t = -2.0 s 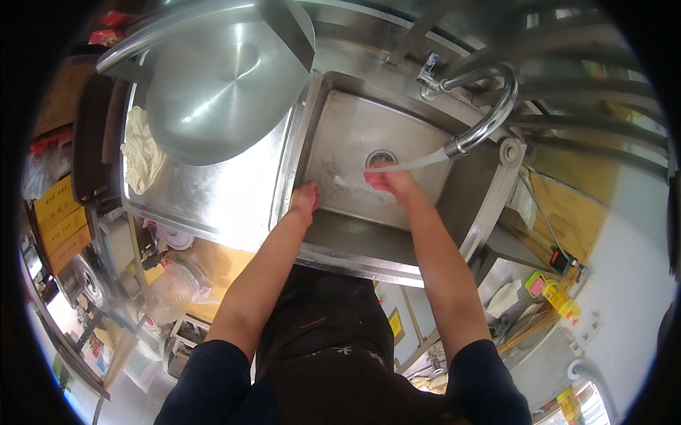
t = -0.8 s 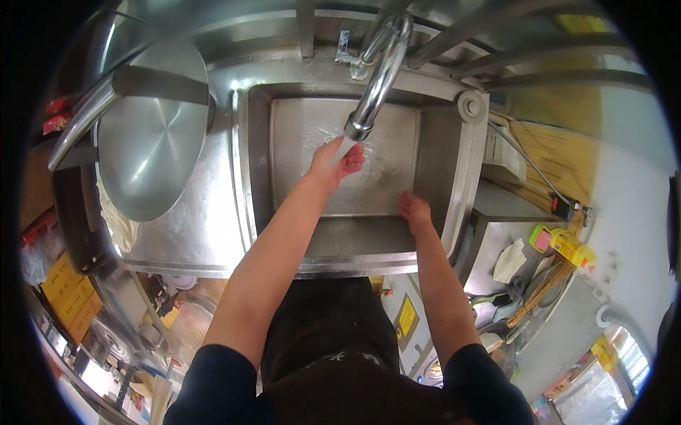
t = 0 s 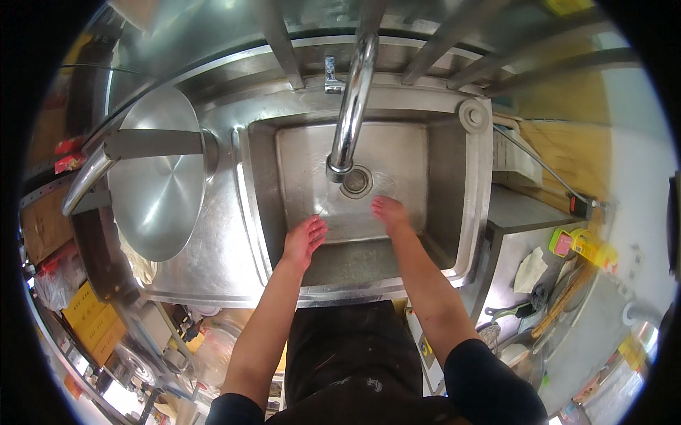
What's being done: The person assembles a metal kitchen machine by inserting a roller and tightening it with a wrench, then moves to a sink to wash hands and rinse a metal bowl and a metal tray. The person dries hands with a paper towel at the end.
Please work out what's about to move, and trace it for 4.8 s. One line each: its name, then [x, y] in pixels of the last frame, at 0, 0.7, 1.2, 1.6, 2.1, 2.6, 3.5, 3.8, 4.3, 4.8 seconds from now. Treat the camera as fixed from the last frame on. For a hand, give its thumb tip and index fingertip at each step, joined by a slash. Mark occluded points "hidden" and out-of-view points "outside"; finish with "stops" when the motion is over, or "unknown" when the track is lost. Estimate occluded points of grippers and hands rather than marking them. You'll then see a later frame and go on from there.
large steel ladle with tubular handle: [158, 175] [158, 175] [158, 175] [158, 175] [158, 175] [158, 175] [166, 164] [159, 256] [306, 265] [314, 214]
left hand: [310, 218]/[318, 217] [333, 174]/[346, 175] [329, 72]/[328, 63] [335, 67]/[335, 69] [311, 145]/[312, 140] [348, 245]/[349, 231] [99, 158]/[110, 150] [115, 288]/[124, 259] [283, 263]/[295, 255] [303, 217]/[313, 211]
right hand: [379, 195]/[374, 197] [345, 184]/[337, 196] [393, 229]/[389, 221] [403, 237]/[397, 227] [449, 241]/[440, 220] [404, 221]/[406, 200] [409, 257]/[416, 227] [413, 230]/[415, 203] [372, 112]/[342, 82] [353, 129]/[344, 104]

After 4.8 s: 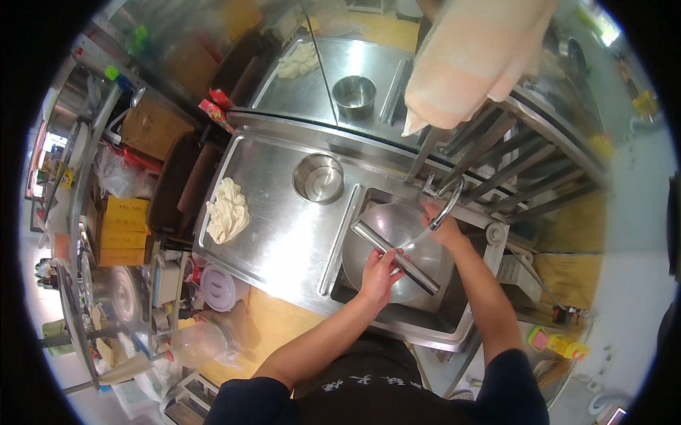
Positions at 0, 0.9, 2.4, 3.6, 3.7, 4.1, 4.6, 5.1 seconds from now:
large steel ladle with tubular handle: [393, 253] [400, 269] [404, 266] [397, 262] [409, 262] [394, 261] [396, 255] [411, 256]
left hand: [390, 250]/[395, 250] [359, 274]/[361, 272] [336, 275]/[341, 274] [332, 283]/[338, 282] [330, 284]/[335, 283] stops
right hand: [425, 219]/[425, 202] [404, 246]/[402, 252] [400, 261]/[406, 269] [407, 278]/[413, 285] [412, 276]/[417, 284] [403, 278]/[408, 285] [401, 275]/[406, 279] [397, 277]/[407, 276]

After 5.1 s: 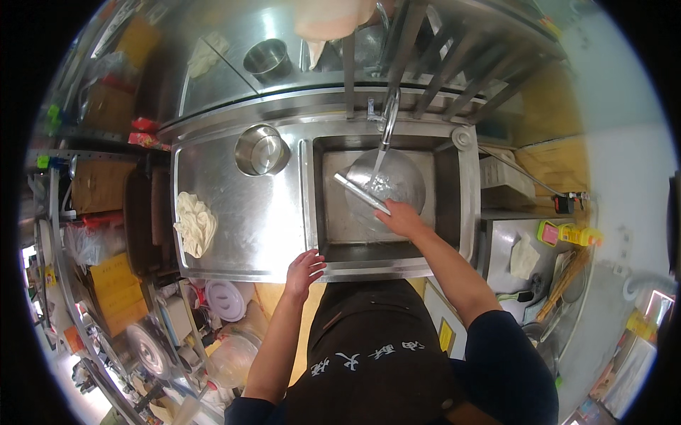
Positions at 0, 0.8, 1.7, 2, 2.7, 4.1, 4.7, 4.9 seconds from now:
large steel ladle with tubular handle: [384, 190] [380, 180] [401, 184] [425, 180] [420, 150] [498, 173] [589, 288] [583, 287]
bamboo pot brush: [562, 282] [562, 282] [562, 282] [562, 282] [562, 282] [573, 283] [587, 329] [587, 343]
left hand: [312, 253]/[317, 251] [306, 253]/[313, 248] [304, 249]/[312, 246] [311, 239]/[319, 237] [336, 223]/[342, 221] [531, 191]/[526, 166] [613, 302]/[611, 293] [606, 296]/[604, 289]
right hand: [378, 215]/[388, 211] [388, 233]/[389, 233] [395, 246]/[396, 246] [406, 231]/[407, 218] [408, 222]/[408, 223] [549, 281]/[557, 281] [550, 354]/[564, 353] [548, 367]/[562, 367]

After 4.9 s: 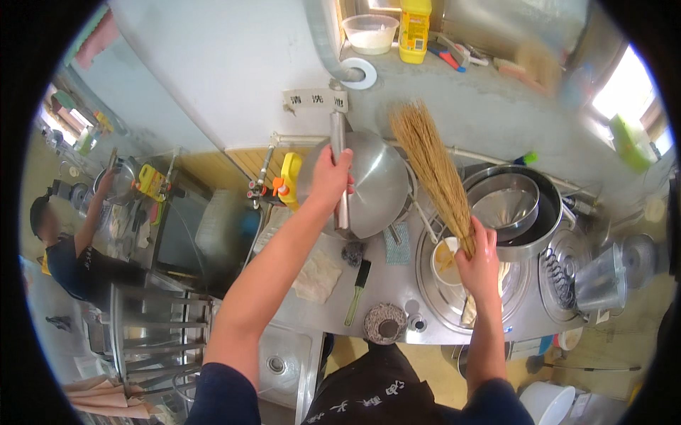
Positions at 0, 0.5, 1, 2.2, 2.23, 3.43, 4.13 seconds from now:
small steel pot: outside outside outside [244, 388] [244, 388] [260, 368] [254, 383]
bamboo pot brush: [434, 173] [396, 197] [370, 169] [335, 210] stops
left hand: [349, 152]/[346, 152] [342, 182]/[331, 165] [271, 392]/[273, 386] [266, 390]/[266, 387] [267, 390]/[267, 387] [280, 379]/[280, 377] [259, 374]/[262, 370]
right hand: [464, 250]/[475, 217] [439, 245]/[438, 217] [430, 196]/[428, 175] [282, 382]/[270, 368] [278, 383]/[270, 368] [274, 356]/[278, 357] [264, 386]/[246, 375]

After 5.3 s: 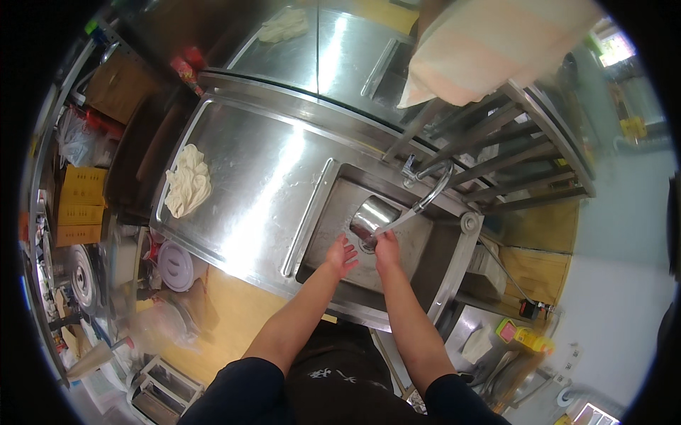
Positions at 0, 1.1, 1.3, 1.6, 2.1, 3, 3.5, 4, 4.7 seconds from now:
small steel pot: [373, 219] [380, 252] [384, 230] [381, 240] [377, 252] [432, 293] [394, 260] [295, 158] [292, 149]
left hand: [343, 233]/[348, 240] [356, 240]/[361, 244] [356, 221]/[359, 219] [357, 229]/[353, 221] [371, 202]/[371, 190] [369, 208]/[373, 192] [300, 249]/[299, 237] [267, 247]/[268, 239] [368, 300]/[371, 295]
right hand: [379, 229]/[375, 225] [390, 265]/[404, 246] [393, 248]/[408, 232] [383, 253]/[395, 240] [389, 260]/[388, 262] [425, 296]/[410, 286] [397, 278]/[393, 282] [318, 173]/[319, 175] [460, 300]/[451, 282]

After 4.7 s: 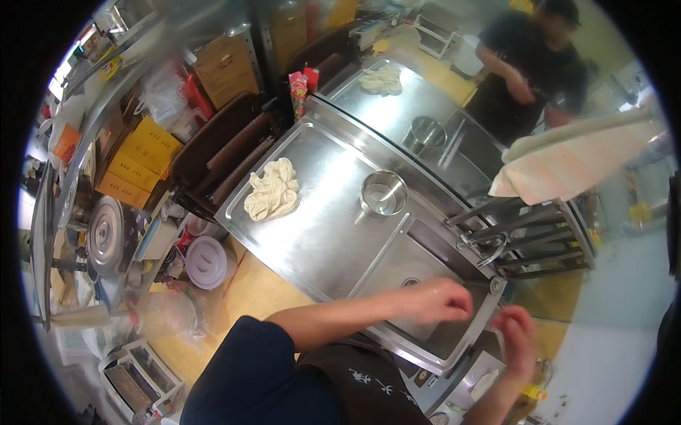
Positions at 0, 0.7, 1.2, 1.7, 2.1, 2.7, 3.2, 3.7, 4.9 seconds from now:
white towel: hidden hidden [79, 313] [79, 313] [79, 313] [86, 337] [78, 332] [80, 322] [92, 323]
left hand: [458, 317]/[457, 316] [352, 319]/[369, 327] [262, 384]/[239, 368] [204, 406]/[207, 404] [174, 410]/[178, 407] [88, 372]/[87, 351] [77, 349]/[81, 344] [71, 341]/[77, 340] [76, 355]/[66, 339]
right hand: [509, 323]/[504, 312] [433, 339]/[411, 331] [372, 346]/[393, 327] [190, 366]/[190, 355] [101, 325]/[101, 310] [72, 366]/[69, 358] [63, 358]/[55, 342] [86, 366]/[77, 352] [81, 344]/[79, 336]

